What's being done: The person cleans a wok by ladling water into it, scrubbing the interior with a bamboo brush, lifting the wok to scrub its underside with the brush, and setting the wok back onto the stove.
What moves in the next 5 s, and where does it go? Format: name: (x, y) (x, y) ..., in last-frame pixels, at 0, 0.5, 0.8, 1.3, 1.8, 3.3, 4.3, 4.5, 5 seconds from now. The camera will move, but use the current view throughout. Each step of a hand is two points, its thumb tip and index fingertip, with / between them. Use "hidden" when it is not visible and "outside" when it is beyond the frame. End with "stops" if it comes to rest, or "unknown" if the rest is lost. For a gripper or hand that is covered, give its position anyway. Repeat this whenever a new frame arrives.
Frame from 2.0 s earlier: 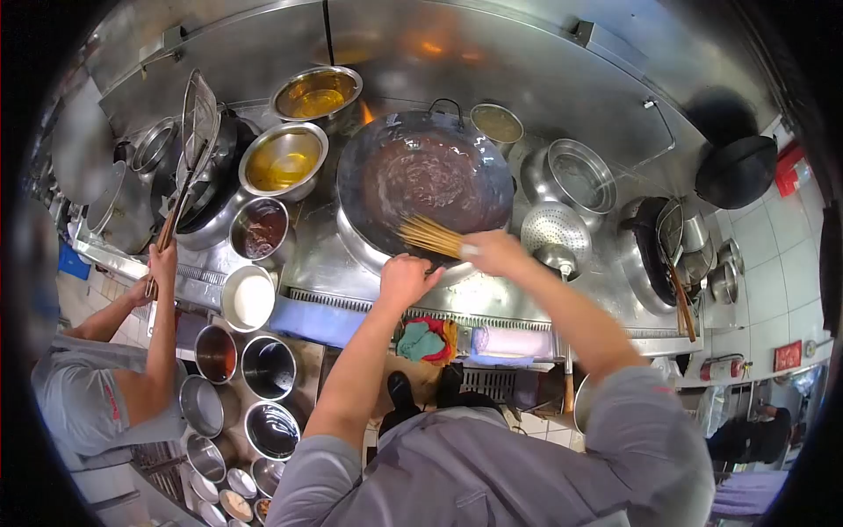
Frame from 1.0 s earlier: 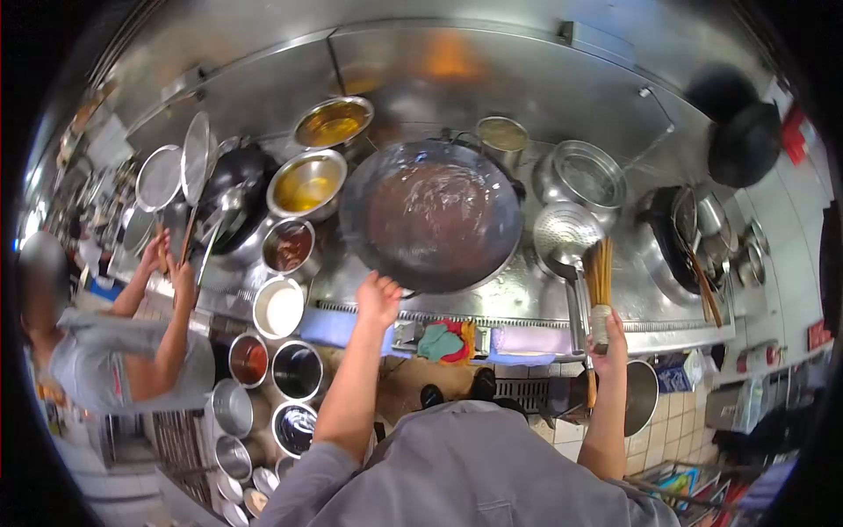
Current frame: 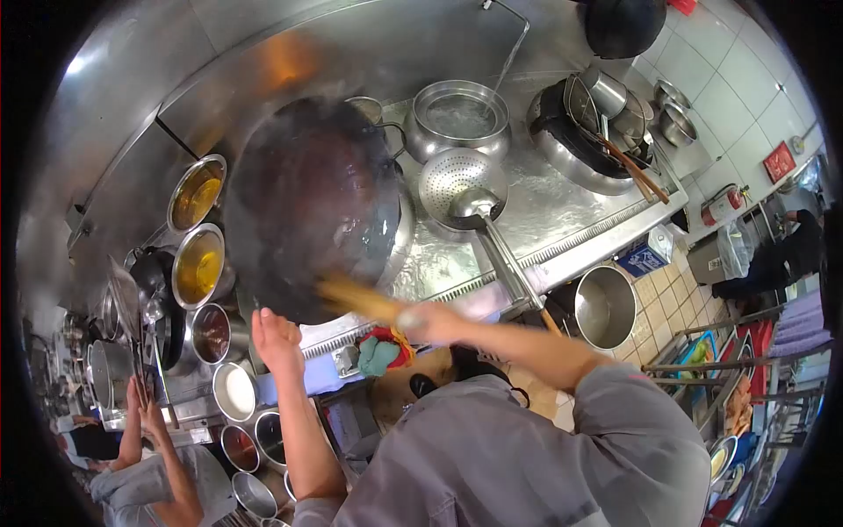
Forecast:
large black wok: (312, 208) (299, 230) (294, 230) (290, 228) (293, 230) stops
bamboo wok brush: (369, 303) outside outside (362, 153) (358, 178) (448, 267) stops
left hand: (264, 305)/(269, 320) (276, 297)/(283, 310) (314, 293)/(322, 299) (316, 295)/(323, 296) (315, 292)/(323, 293) (353, 279)/(344, 290) stops
right hand: (407, 329)/(390, 305) outside outside (385, 158)/(381, 145) (378, 183)/(374, 170) (493, 366)/(494, 364) stops

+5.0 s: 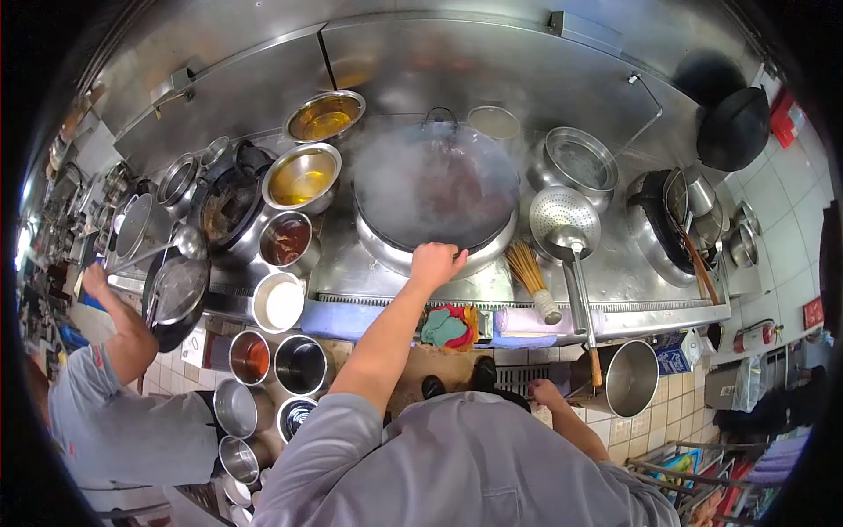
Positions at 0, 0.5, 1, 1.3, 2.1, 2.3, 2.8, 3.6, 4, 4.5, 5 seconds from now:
large black wok: (436, 188) (438, 183) (438, 179) (438, 179) (437, 202) (374, 166) (348, 162) (333, 165) (346, 162) (378, 161) (485, 160)
bamboo wok brush: (532, 281) (532, 281) (532, 281) (532, 281) (532, 281) (532, 281) (532, 281) (532, 281) (532, 281) (535, 279) (596, 266)
left hand: (465, 251)/(451, 254) (460, 251)/(447, 251) (464, 279)/(446, 247) (464, 271)/(446, 243) (396, 214)/(378, 226) (279, 150)/(272, 173) (242, 161)/(246, 176) (224, 178)/(233, 195) (238, 165)/(244, 179) (276, 141)/(272, 160) (463, 86)/(446, 98)
right hand: (530, 382)/(526, 383) (529, 386)/(526, 390) (531, 398)/(528, 402) (520, 374)/(517, 376) (526, 388)/(524, 392) (520, 380)/(518, 387) (529, 326)/(526, 331) (471, 371)/(473, 357) (490, 350)/(488, 345) (540, 309)/(552, 290) (609, 303)/(605, 286)

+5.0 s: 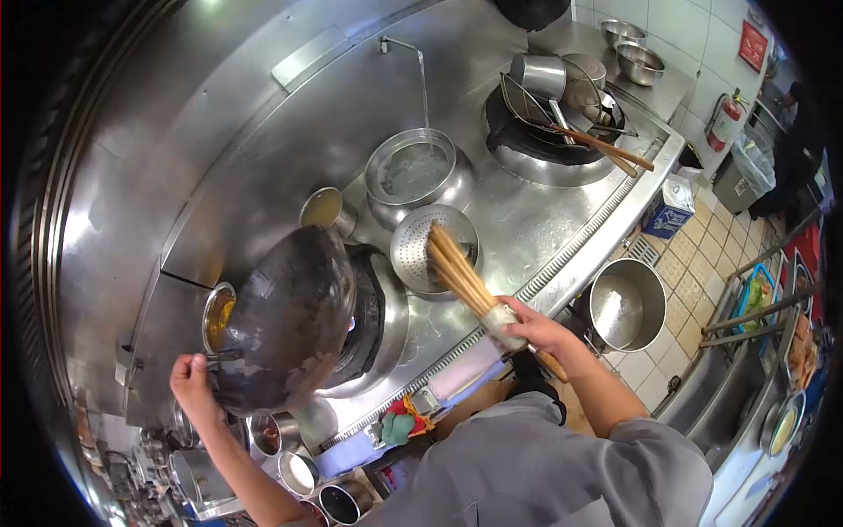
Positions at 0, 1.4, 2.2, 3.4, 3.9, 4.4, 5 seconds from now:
large black wok: (286, 320) (318, 245) (305, 254) (349, 288) (352, 263) (366, 280) (373, 274)
bamboo wok brush: (472, 283) (358, 138) (404, 169) (417, 154) (379, 148) (357, 194) (413, 159)
left hand: (196, 346)/(200, 361) (231, 199)/(236, 216) (213, 236)/(218, 247) (264, 300)/(273, 309) (270, 219)/(271, 231) (281, 230)/(279, 240) (289, 252)/(287, 266)
right hand: (500, 322)/(493, 296) (415, 161)/(399, 138) (418, 166)/(413, 162) (433, 161)/(429, 154) (423, 159)/(405, 127) (415, 214)/(389, 174) (454, 156)/(432, 137)

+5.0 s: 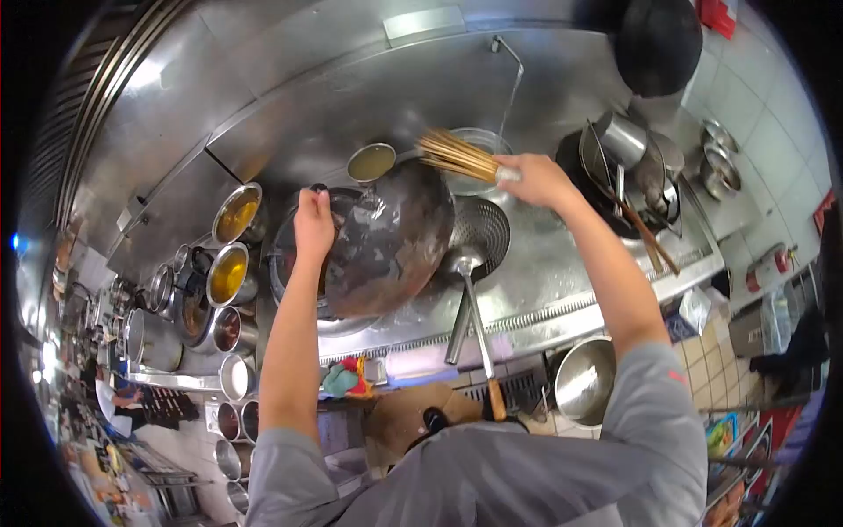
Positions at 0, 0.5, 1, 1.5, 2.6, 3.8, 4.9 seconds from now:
large black wok: (387, 240) (382, 240) (368, 245) (368, 236) (371, 226) (362, 259) (344, 265)
bamboo wok brush: (469, 159) (479, 157) (470, 173) (468, 199) (483, 177) (379, 168) (471, 154)
left hand: (325, 187)/(318, 197) (302, 226)/(304, 232) (292, 261)/(299, 264) (294, 234)/(302, 239) (302, 186)/(308, 199) (285, 274)/(294, 282) (256, 296)/(266, 297)
right hand: (503, 174)/(493, 148) (503, 173)/(498, 153) (476, 175)/(478, 175) (489, 211)/(478, 192) (486, 177)/(490, 173) (428, 187)/(412, 158) (479, 172)/(479, 165)

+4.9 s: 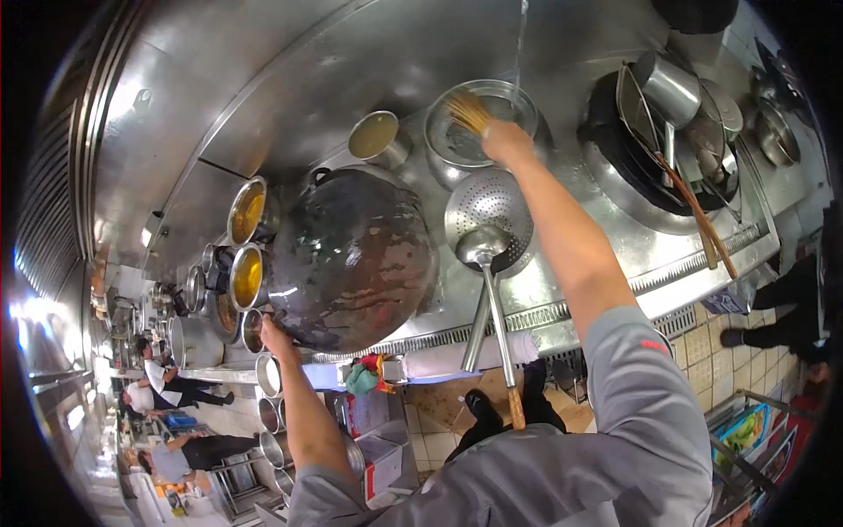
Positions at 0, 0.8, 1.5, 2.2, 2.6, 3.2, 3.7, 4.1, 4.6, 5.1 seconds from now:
large black wok: (352, 261) (358, 252) (355, 251) (350, 257) (346, 263) (349, 264) (365, 278) (269, 258) (281, 313) (296, 272)
bamboo wok brush: (477, 119) (385, 181) (345, 216) (455, 158) (483, 146) (413, 179) (534, 187) (564, 271) (454, 336) (437, 307)
left hand: (265, 312)/(276, 308) (279, 248)/(289, 270) (268, 242)/(281, 255) (263, 283)/(278, 298) (265, 307)/(277, 321) (266, 308)/(279, 320) (296, 268)/(294, 285) (186, 228)/(193, 238) (302, 322)/(290, 320) (336, 323)/(330, 326)
right hand: (489, 141)/(490, 131) (428, 219)/(406, 181) (385, 258)/(369, 224) (472, 181)/(473, 159) (482, 151)/(486, 151) (436, 214)/(431, 185) (549, 231)/(554, 202) (573, 324)/(569, 298) (431, 387)/(433, 360) (482, 389)/(488, 370)

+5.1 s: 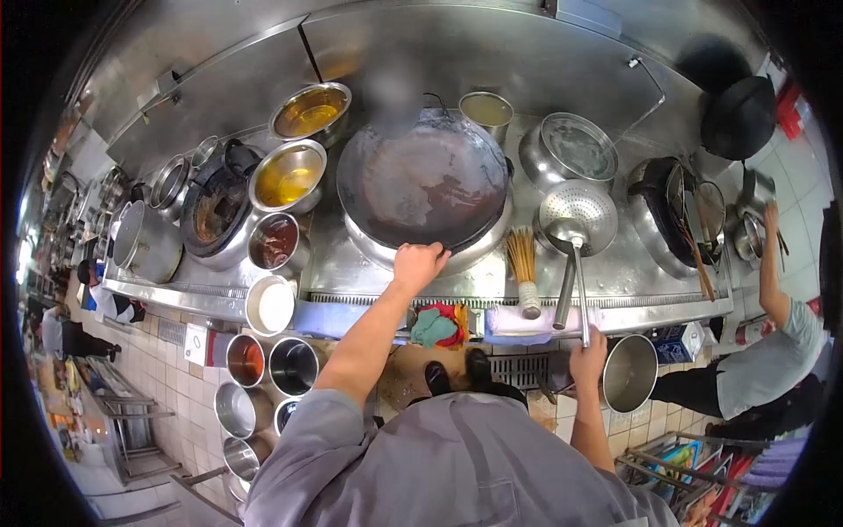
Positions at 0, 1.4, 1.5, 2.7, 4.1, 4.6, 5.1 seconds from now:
large black wok: (423, 180) (421, 196) (419, 199) (391, 189) (401, 181) (393, 178) (390, 178)
steel ladle with wooden handle: (581, 287) (575, 289) (574, 291) (504, 208) (502, 229) (596, 240) (587, 281)
left hand: (448, 251)/(433, 254) (325, 189)/(321, 185) (326, 185)/(322, 182) (300, 144)/(294, 152) (315, 124)/(309, 130) (289, 188)/(293, 193) (287, 190)/(293, 198)
right hand: (583, 340)/(593, 322) (577, 349)/(584, 350) (578, 351)/(585, 353) (563, 274)/(566, 262) (555, 266)/(554, 257) (607, 324)/(602, 338) (599, 352)/(609, 347)

